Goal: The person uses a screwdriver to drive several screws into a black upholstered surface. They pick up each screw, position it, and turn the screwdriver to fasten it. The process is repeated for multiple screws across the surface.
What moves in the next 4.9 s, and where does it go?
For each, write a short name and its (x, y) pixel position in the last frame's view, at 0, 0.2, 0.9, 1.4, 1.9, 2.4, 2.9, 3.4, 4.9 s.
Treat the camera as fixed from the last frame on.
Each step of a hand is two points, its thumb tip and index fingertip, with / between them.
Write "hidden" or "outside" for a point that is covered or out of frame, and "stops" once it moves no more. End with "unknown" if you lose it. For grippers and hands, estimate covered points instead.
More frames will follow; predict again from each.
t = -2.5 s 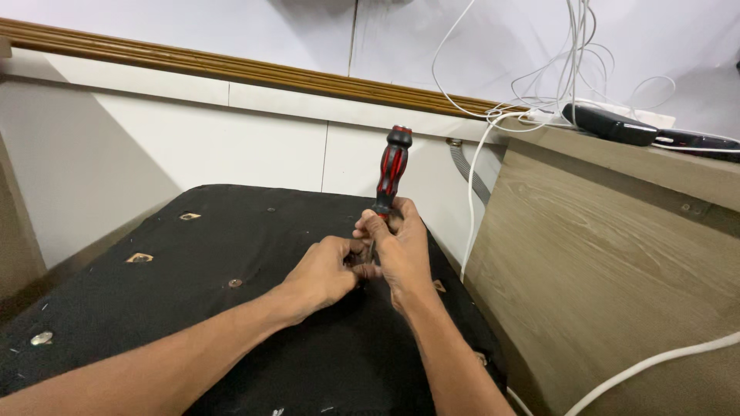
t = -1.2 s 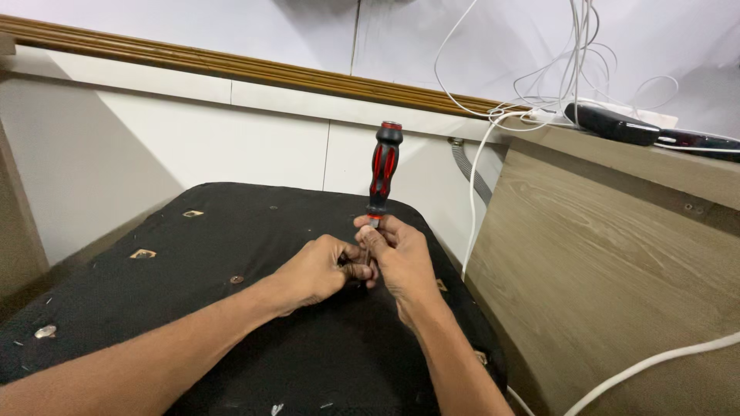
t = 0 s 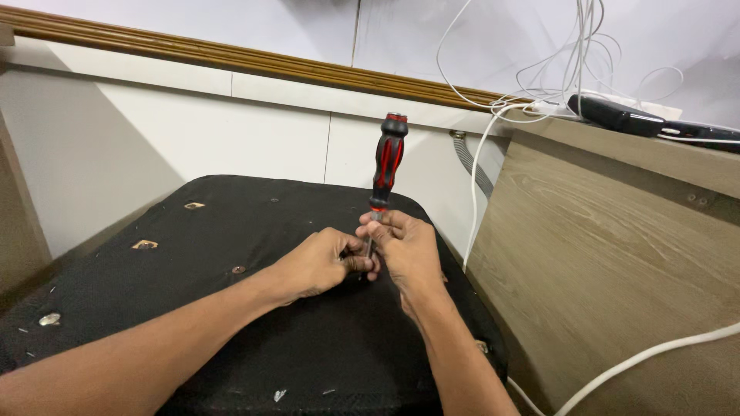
right hand: (369, 222)/(364, 222) (360, 223)/(371, 224) (362, 221)/(362, 226) (365, 222)/(362, 223) (378, 194)/(358, 195) (357, 197)/(375, 201) (374, 192)/(360, 197) (366, 189)/(368, 198) (367, 180)/(352, 184)

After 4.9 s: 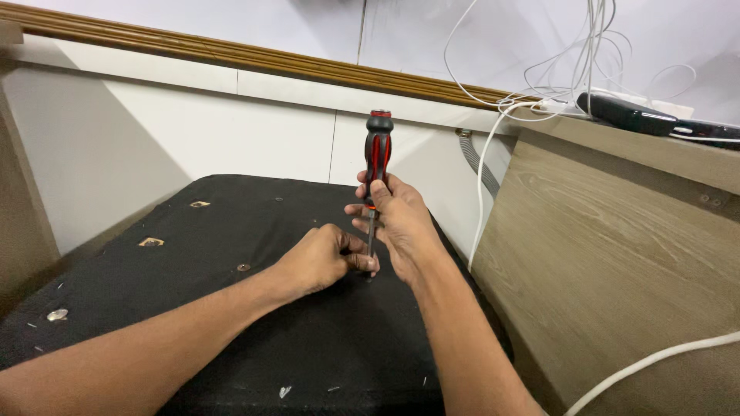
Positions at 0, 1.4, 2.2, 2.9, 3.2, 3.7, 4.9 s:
red and black screwdriver: (375, 192) (383, 188) (357, 236) (334, 279) (334, 279) (334, 279) (295, 247)
metal screw: hidden hidden hidden hidden hidden (315, 214) (339, 231)
metal screw: hidden hidden hidden hidden hidden (308, 209) (312, 270)
left hand: (373, 263)/(372, 266) (374, 259)/(374, 267) (308, 209)/(314, 200) (318, 205)/(328, 191) (320, 203)/(330, 190) (301, 213)/(295, 206) (306, 192)/(310, 211)
right hand: (372, 178)/(357, 182) (379, 181)/(368, 186) (321, 243)/(341, 228) (319, 225)/(318, 228) (313, 226)/(315, 229) (313, 221)/(308, 233) (342, 236)/(335, 242)

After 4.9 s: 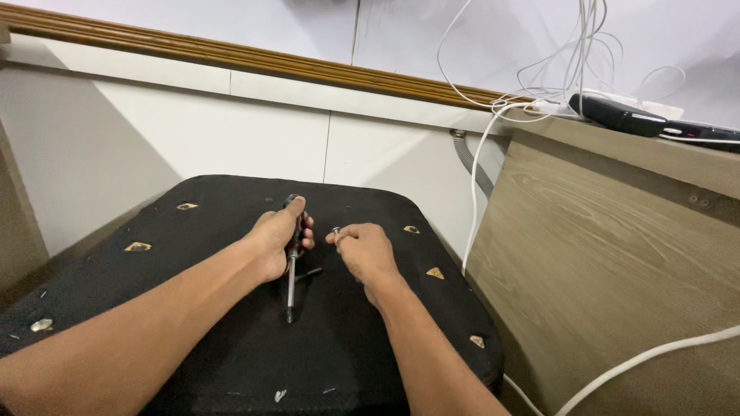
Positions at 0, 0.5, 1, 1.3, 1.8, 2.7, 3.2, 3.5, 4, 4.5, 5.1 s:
red and black screwdriver: (294, 251) (316, 275) (272, 290) (260, 288) (264, 270) (316, 269) (306, 269) (308, 269) (307, 271) (305, 269) (299, 270)
black upholstered chair seat: (272, 280) (285, 282) (251, 286) (236, 281) (225, 281) stops
metal screw: (336, 233) hidden hidden hidden hidden hidden (396, 261) (398, 258) (401, 253) (392, 255) (384, 252)
left hand: (302, 195)/(307, 214) (369, 273)/(350, 248) (319, 279)/(320, 260) (291, 280)/(296, 241) (256, 280)/(273, 226) (353, 257)/(356, 243) (338, 251)/(342, 234) (339, 253)/(344, 236) (340, 253)/(343, 238) (337, 252)/(341, 235) (329, 250)/(332, 235)
right hand: (340, 238)/(333, 245) (444, 239)/(453, 238) (425, 255)/(447, 273) (418, 246)/(427, 254) (400, 232)/(396, 234) (396, 248)/(399, 246) (401, 248)/(401, 244) (396, 254)/(402, 254) (390, 261)/(397, 263) (378, 261)/(396, 258) (376, 255)/(382, 256)

